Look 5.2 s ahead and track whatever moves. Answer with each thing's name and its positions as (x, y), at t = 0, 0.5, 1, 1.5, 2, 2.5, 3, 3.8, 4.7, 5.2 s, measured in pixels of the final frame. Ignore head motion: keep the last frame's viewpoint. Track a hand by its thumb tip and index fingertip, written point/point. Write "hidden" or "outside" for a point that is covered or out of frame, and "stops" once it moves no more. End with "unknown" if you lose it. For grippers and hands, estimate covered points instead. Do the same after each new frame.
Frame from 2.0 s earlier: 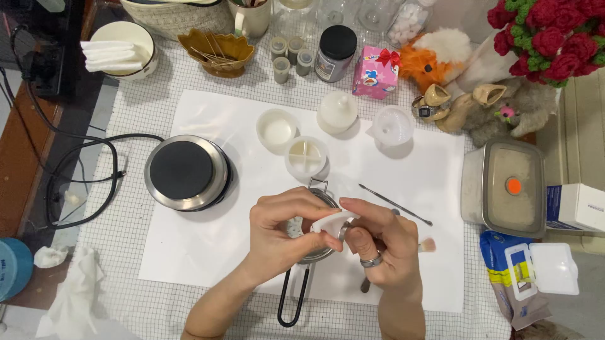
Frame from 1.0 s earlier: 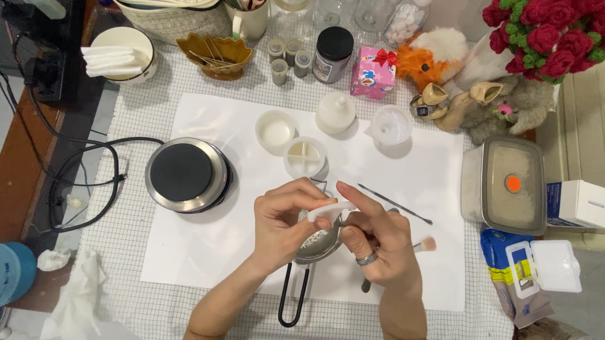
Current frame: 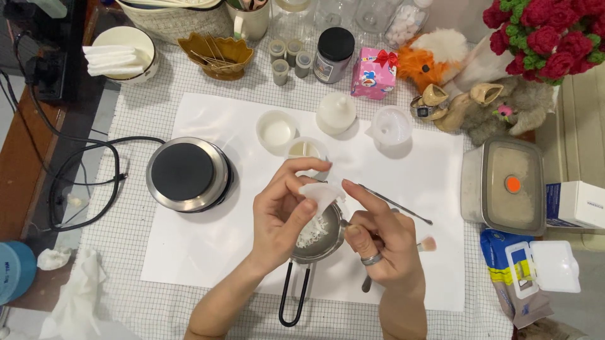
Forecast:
white translucent wax piece: (321, 195) (345, 223) (349, 215) (351, 221) (351, 212) (350, 221) (354, 222) (351, 211) (348, 221) (352, 223)
small metal blade: (345, 224) (344, 232) (346, 232) (347, 237) (351, 220) (346, 235) (354, 229) (350, 225) (345, 233) (353, 228)
left hand: (311, 200)/(307, 210) (343, 229)/(348, 209) (342, 228)/(348, 201) (342, 236)/(348, 207) (343, 228)/(344, 202) (341, 236)/(347, 211) (346, 236)/(353, 214) (346, 229)/(350, 202) (340, 240)/(347, 211) (347, 239)/(352, 215)
right hand: (352, 226)/(349, 184) (353, 232)/(349, 201) (356, 236)/(359, 191) (354, 239)/(355, 198) (359, 217)/(356, 192) (352, 241)/(350, 195) (360, 230)/(353, 197) (355, 230)/(359, 179) (354, 239)/(351, 193) (358, 225)/(353, 201)

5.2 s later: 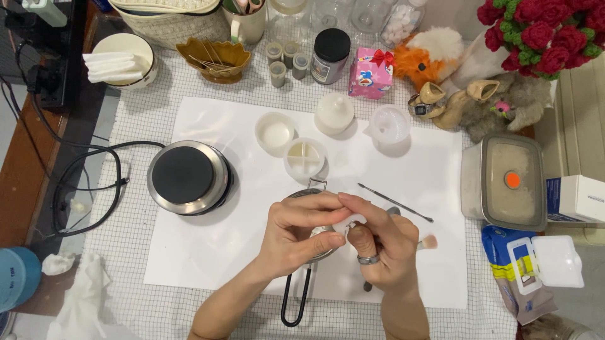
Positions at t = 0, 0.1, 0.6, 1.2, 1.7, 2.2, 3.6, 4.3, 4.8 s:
white translucent wax piece: (348, 222) (347, 221) (344, 217) (349, 222) (350, 209) (350, 209) (352, 225) (354, 227) (355, 219)
small metal blade: (350, 228) (350, 226) (341, 230) (351, 225) (359, 206) (358, 203) (355, 229) (349, 238) (356, 224)
left hand: (343, 238)/(347, 214) (343, 238)/(348, 213) (333, 228)/(344, 206) (343, 237)/(348, 215) (348, 228)/(348, 204) (348, 226)/(346, 206) (342, 237)/(350, 219) (338, 234)/(349, 220) (345, 232)/(350, 215)
right hand: (355, 224)/(349, 200) (356, 221)/(349, 198) (345, 238)/(345, 190) (358, 221)/(351, 194) (365, 206)/(358, 181) (361, 206)/(355, 179) (358, 228)/(357, 195) (352, 246)/(352, 193) (363, 223)/(361, 187)

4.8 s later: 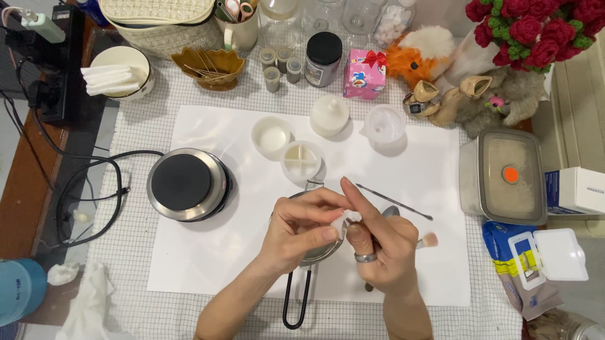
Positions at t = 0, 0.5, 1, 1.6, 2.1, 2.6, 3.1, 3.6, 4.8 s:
white translucent wax piece: (345, 220) (340, 223) (347, 229) (348, 227) (346, 222) (339, 218) (348, 229) (346, 229) (331, 199)
small metal blade: (347, 225) (339, 233) (349, 235) (351, 233) (348, 228) (341, 232) (346, 236) (347, 243) (341, 227)
left hand: (335, 233)/(339, 216) (327, 231)/(338, 215) (338, 241)/(342, 229) (341, 242)/(342, 226) (340, 236)/(339, 222) (325, 222)/(334, 213) (335, 235)/(337, 227) (333, 231)/(339, 222) (318, 206)/(329, 171)
right hand: (354, 224)/(351, 187) (344, 244)/(344, 193) (355, 230)/(349, 199) (358, 225)/(352, 199) (356, 221)/(350, 196) (347, 234)/(346, 191) (349, 239)/(342, 203) (347, 248)/(349, 199) (347, 233)/(353, 187)

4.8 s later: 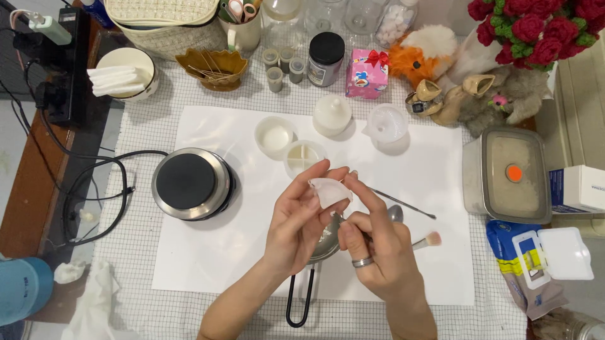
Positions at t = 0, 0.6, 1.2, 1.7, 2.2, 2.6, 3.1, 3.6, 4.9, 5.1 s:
white translucent wax piece: (330, 192) (315, 203) (316, 215) (319, 205) (317, 206) (317, 203) (317, 204) (315, 202) (319, 208) (326, 211)
small metal blade: (340, 219) (341, 222) (341, 226) (342, 210) (337, 214) (332, 221) (337, 211) (328, 220) (337, 214) (336, 215)
left hand: (317, 199)/(328, 165) (313, 209)/(316, 182) (318, 219)/(324, 199) (320, 211)/(325, 189) (316, 212)/(321, 192) (316, 206)/(320, 188) (318, 208)/(320, 192) (314, 205)/(316, 190) (318, 211)/(322, 197) (327, 213)/(332, 197)
right hand: (346, 225)/(351, 180) (342, 229)/(340, 191) (342, 236)/(340, 207) (351, 211)/(346, 196) (347, 221)/(344, 199) (341, 226)/(339, 193) (345, 217)/(343, 195) (338, 226)/(336, 193) (346, 220)/(341, 199) (352, 213)/(350, 198)

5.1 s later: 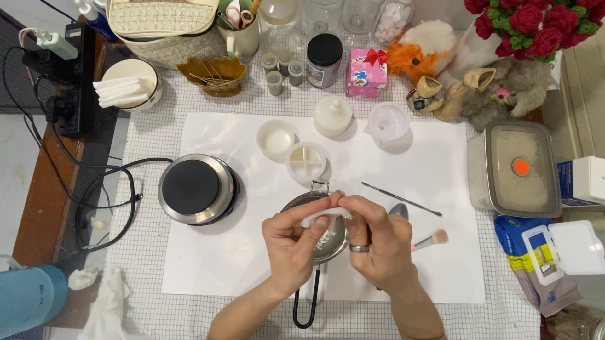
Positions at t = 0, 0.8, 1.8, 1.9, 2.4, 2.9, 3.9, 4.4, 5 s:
white translucent wax piece: (325, 215) (316, 212) (318, 208) (318, 208) (315, 211) (323, 215) (330, 222) (313, 204) (306, 197)
small metal blade: (335, 219) (331, 223) hidden hidden (328, 225) hidden hidden (354, 224) (361, 234)
left hand: (326, 217)/(331, 201) (318, 214)/(319, 199) (322, 210)/(326, 195) (322, 211)/(325, 195) (313, 211)/(316, 198) (323, 212)/(328, 204) (347, 239)/(326, 206) (326, 222)/(310, 190) (319, 209)/(310, 180)
right hand: (352, 216)/(349, 202) (341, 226)/(338, 202) (351, 203)/(338, 196) (356, 222)/(338, 197) (338, 226)/(330, 203) (373, 221)/(338, 204) (370, 216)/(342, 198) (364, 227)/(360, 209) (362, 260)/(314, 225)

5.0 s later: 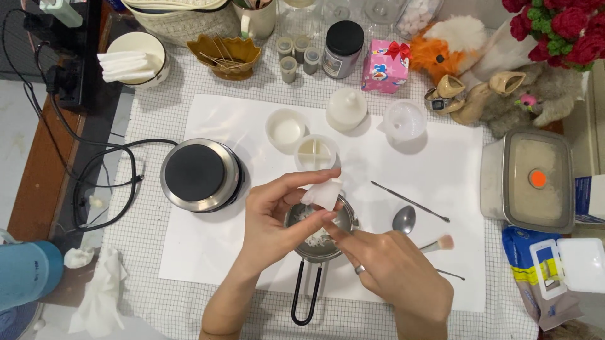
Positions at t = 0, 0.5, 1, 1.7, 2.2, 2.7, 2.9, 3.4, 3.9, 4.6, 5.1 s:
white translucent wax piece: (322, 195) (335, 226) (346, 232) (348, 226) (348, 230) (353, 230) (355, 229) (339, 222) (325, 203) (320, 199) (334, 194)
small metal blade: (376, 237) (382, 247) (355, 241) (352, 231) (352, 232) (356, 231) (358, 230) (363, 224) hidden hidden (371, 224)
left hand: (335, 208)/(329, 177) (344, 245)/(350, 219) (342, 228)/(363, 226) (344, 245)/(357, 196) (354, 244)/(358, 204) (360, 244)/(360, 204) (361, 242)/(362, 207) (326, 218)/(352, 201) (323, 209)/(333, 187) (329, 202)/(332, 184) (332, 209)/(341, 170)
right hand: (370, 261)/(323, 221) (393, 245)/(378, 236) (360, 243)/(348, 219) (363, 231)/(362, 206) (366, 221)/(358, 210) (372, 226)/(360, 207) (370, 227)/(362, 205) (372, 226)/(359, 202) (395, 252)/(352, 231) (390, 271)/(341, 236) (382, 226)/(368, 212)

